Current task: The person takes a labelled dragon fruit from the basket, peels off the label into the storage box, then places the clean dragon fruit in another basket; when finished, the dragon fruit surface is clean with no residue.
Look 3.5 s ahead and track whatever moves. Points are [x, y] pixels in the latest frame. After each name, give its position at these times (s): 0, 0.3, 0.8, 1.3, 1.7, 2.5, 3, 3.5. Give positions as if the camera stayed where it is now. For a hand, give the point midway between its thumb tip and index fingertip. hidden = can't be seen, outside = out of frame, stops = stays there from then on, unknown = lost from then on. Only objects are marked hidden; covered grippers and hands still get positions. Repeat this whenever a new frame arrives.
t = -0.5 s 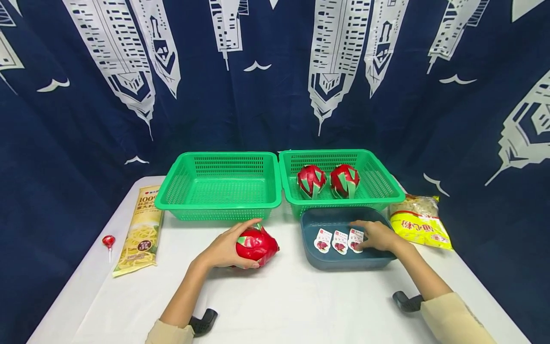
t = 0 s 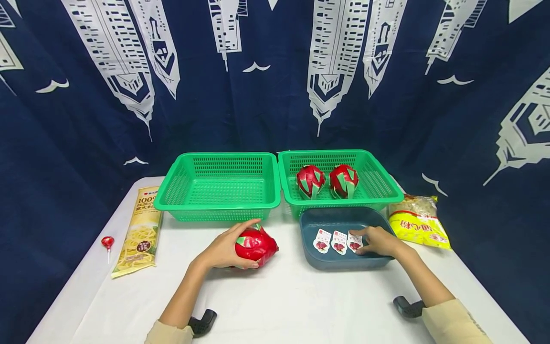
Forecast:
red dragon fruit with green leaves: [253, 247] [253, 247] [246, 257] [246, 255] [279, 199] [339, 183] stops
left hand: [265, 241] [265, 242] [250, 248] [248, 246] [280, 192] [345, 176] [345, 178] [340, 183]
right hand: [358, 243] [358, 242] [372, 200] [392, 184] [392, 188] stops

